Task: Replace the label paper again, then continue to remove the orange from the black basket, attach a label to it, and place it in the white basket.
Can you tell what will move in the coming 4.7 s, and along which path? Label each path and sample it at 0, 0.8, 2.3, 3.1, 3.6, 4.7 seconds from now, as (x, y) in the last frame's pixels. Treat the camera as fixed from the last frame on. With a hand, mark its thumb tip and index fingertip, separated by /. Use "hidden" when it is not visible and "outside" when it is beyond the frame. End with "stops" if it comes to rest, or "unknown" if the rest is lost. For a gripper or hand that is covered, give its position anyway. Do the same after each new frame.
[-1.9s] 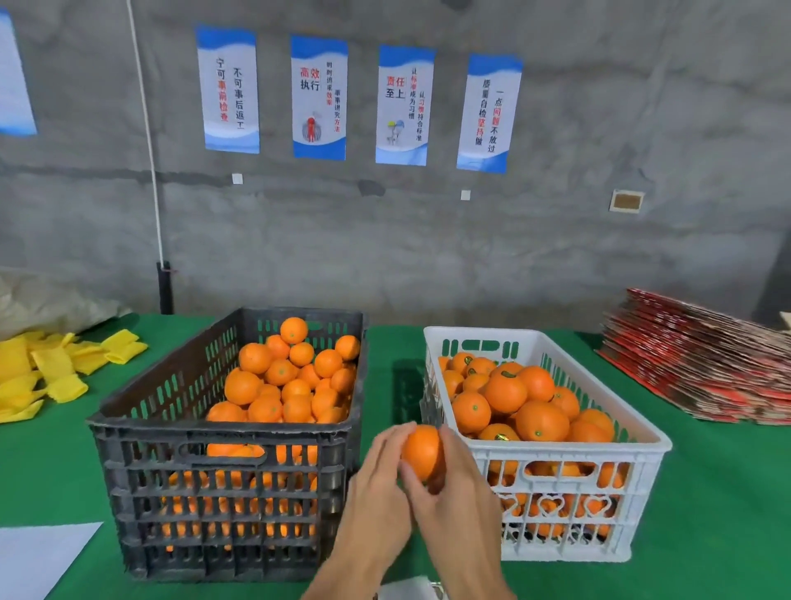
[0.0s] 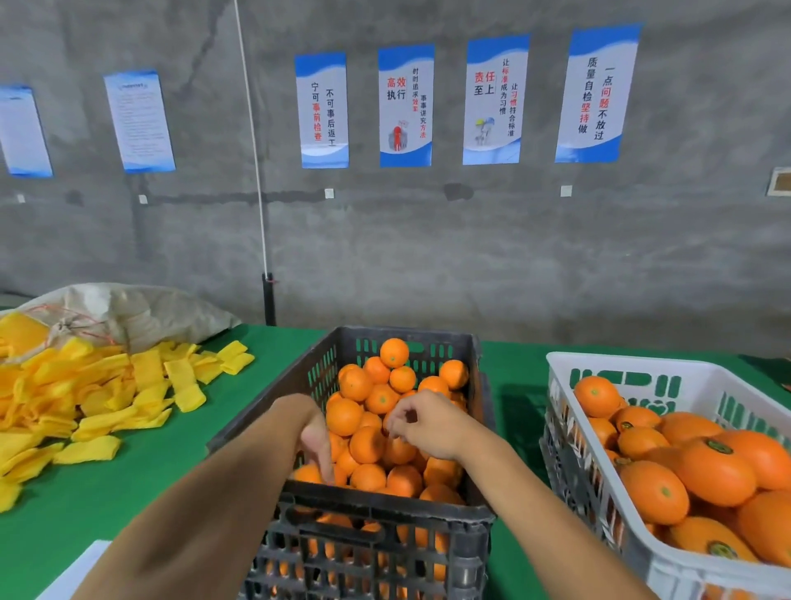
orange: hidden (567, 488) outside (685, 380) (612, 415) (612, 415)
orange: hidden hidden hidden hidden (394, 403) (482, 362)
left hand: (328, 483)/(324, 477) (594, 563)/(581, 458) outside (677, 425)/(661, 354) (398, 431)/(396, 395) (503, 406)/(474, 325)
right hand: (395, 421)/(392, 436) (606, 530)/(616, 482) outside (697, 393)/(741, 368) (413, 396)/(414, 379) (471, 360)/(496, 314)

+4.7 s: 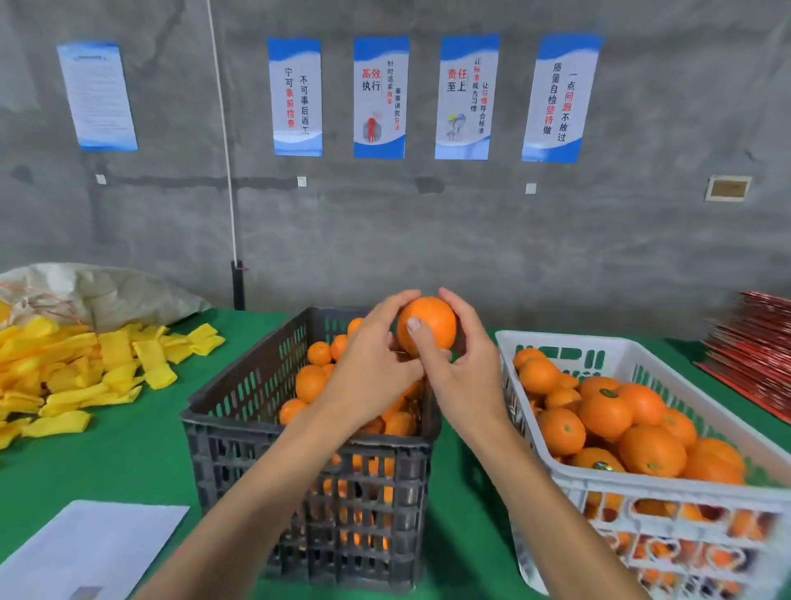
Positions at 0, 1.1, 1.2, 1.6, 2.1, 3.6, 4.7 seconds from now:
orange: (426, 325) outside outside outside outside outside outside
left hand: (442, 360)/(422, 297) outside/(428, 577) outside/(439, 585) outside/(441, 589) outside/(441, 586) outside/(430, 579) outside/(429, 578)
right hand: (415, 321)/(439, 287) outside outside outside outside outside outside

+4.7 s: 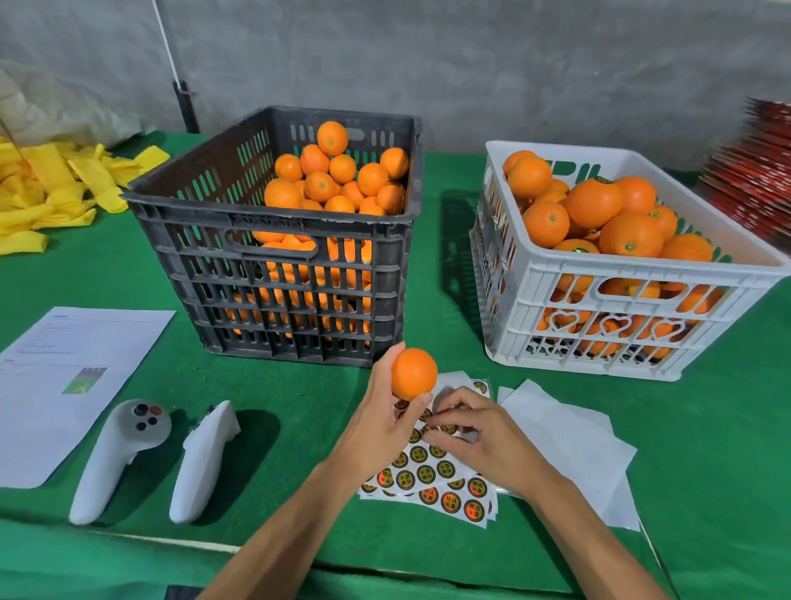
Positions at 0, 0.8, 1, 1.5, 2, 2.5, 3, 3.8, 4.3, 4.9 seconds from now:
orange: (413, 374) (401, 366) (401, 367) (401, 366) (410, 358) (555, 185) hidden hidden hidden hidden
orange: (332, 137) (332, 137) (332, 137) (332, 137) (332, 137) (332, 137) (332, 137) (338, 138) (382, 79) (454, 281)
left hand: (430, 396)/(401, 342) (418, 379)/(390, 338) (420, 379)/(391, 339) (420, 379)/(391, 339) (431, 377)/(400, 329) (546, 233)/(547, 150) (412, 135)/(411, 108) (347, 146)/(332, 119) (391, 99)/(384, 51) (447, 314)/(448, 251)
right hand: (425, 438)/(421, 419) (408, 437)/(400, 418) (409, 426)/(407, 422) (405, 436)/(404, 423) (444, 348)/(437, 348) (538, 185)/(575, 162) (505, 114)/(527, 94) (349, 130)/(359, 116) (383, 64)/(393, 48) (458, 290)/(477, 254)

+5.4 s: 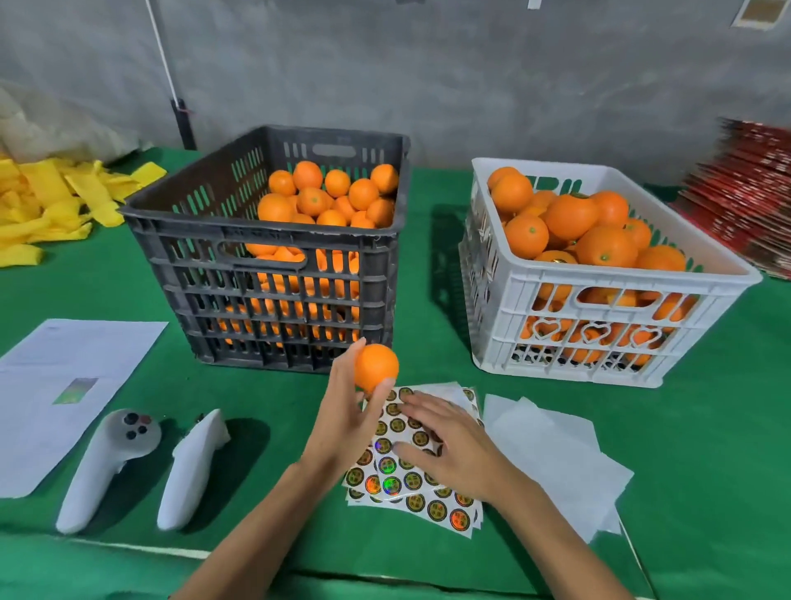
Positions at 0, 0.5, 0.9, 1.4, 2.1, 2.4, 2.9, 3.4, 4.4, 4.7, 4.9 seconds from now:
orange: (376, 367) (370, 378) (371, 379) (374, 382) (385, 381) (380, 381) (381, 382) (392, 387) (415, 344) (494, 228) (556, 144)
sheet of round holographic stickers: (414, 445) (414, 441) (413, 441) (412, 447) (418, 471) (417, 471) (416, 469) (419, 468) (428, 443) stops
left hand: (391, 382)/(367, 341) (381, 382)/(360, 355) (383, 384)/(363, 355) (384, 388)/(364, 356) (391, 397)/(377, 357) (391, 395)/(372, 357) (392, 396)/(373, 357) (402, 405)/(387, 361) (427, 365)/(415, 315) (498, 250)/(499, 190) (543, 173)/(561, 109)
right hand: (395, 439)/(396, 397) (395, 438)/(396, 416) (400, 431)/(395, 417) (397, 435)/(396, 419) (392, 442)/(393, 411) (395, 432)/(394, 419) (412, 450)/(409, 419) (410, 433)/(407, 427) (437, 330)/(428, 317) (470, 233)/(515, 190) (544, 144)/(584, 120)

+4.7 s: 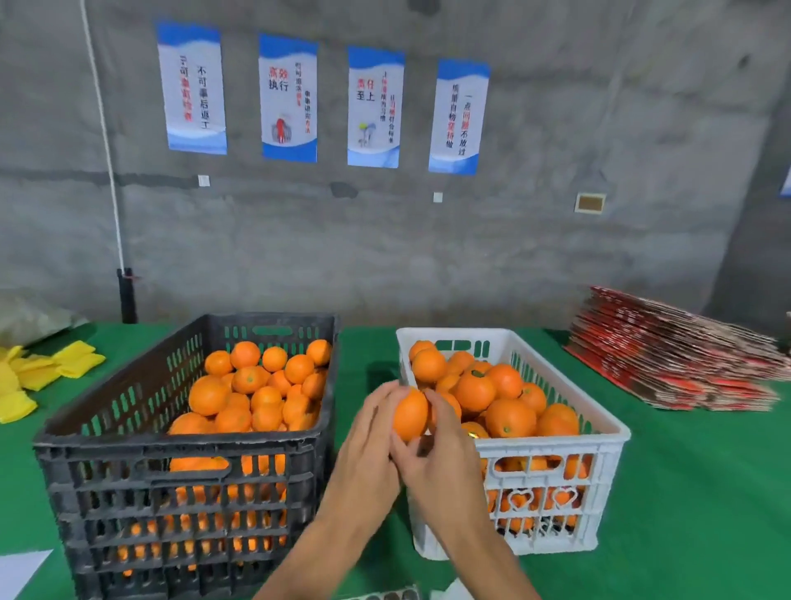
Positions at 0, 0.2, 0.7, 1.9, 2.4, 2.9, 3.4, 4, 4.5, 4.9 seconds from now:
orange: (410, 414) (451, 337) (451, 336) hidden hidden hidden hidden hidden hidden hidden
orange: (299, 367) (299, 367) (307, 364) (344, 382) (318, 594) (323, 593) (316, 589) (321, 593) stops
left hand: (415, 436)/(407, 387) (444, 363)/(448, 317) (305, 378)/(300, 348) (349, 409)/(340, 348) outside/(309, 566) outside/(311, 570) (333, 599)/(305, 573) outside/(307, 572) stops
right hand: (387, 427)/(422, 383) (441, 342)/(468, 320) (335, 334)/(350, 317) (344, 382)/(355, 352) outside/(353, 576) outside outside outside outside outside

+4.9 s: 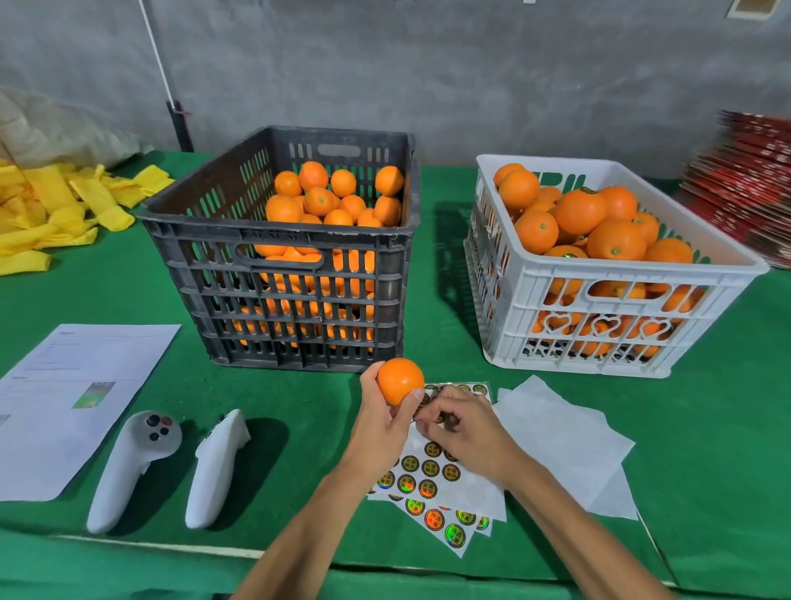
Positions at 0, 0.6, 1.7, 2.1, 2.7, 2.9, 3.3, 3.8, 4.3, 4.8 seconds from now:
orange: (400, 381) (456, 291) hidden hidden hidden hidden hidden hidden hidden hidden
orange: (319, 202) (319, 202) (347, 152) (359, 130) (430, 281) (395, 367) (375, 374) (377, 382) stops
sheet of round holographic stickers: (441, 465) (434, 452) (434, 452) (434, 452) (434, 452) (434, 452) (437, 461) (430, 456) stops
left hand: (420, 391)/(391, 363) (479, 322)/(455, 270) (334, 210)/(332, 188) (365, 150)/(365, 128) (439, 317)/(423, 251) (413, 385)/(392, 335) (393, 393)/(407, 376) (406, 425)/(414, 394) (406, 429)/(410, 384) (409, 436)/(406, 380)
right hand: (418, 425)/(418, 426) (482, 290)/(475, 270) (364, 149)/(367, 136) (377, 124)/(380, 112) (443, 283)/(446, 252) (439, 357)/(426, 343) (403, 433)/(403, 388) (411, 408)/(402, 396) (403, 413)/(405, 404) (400, 424)/(400, 397)

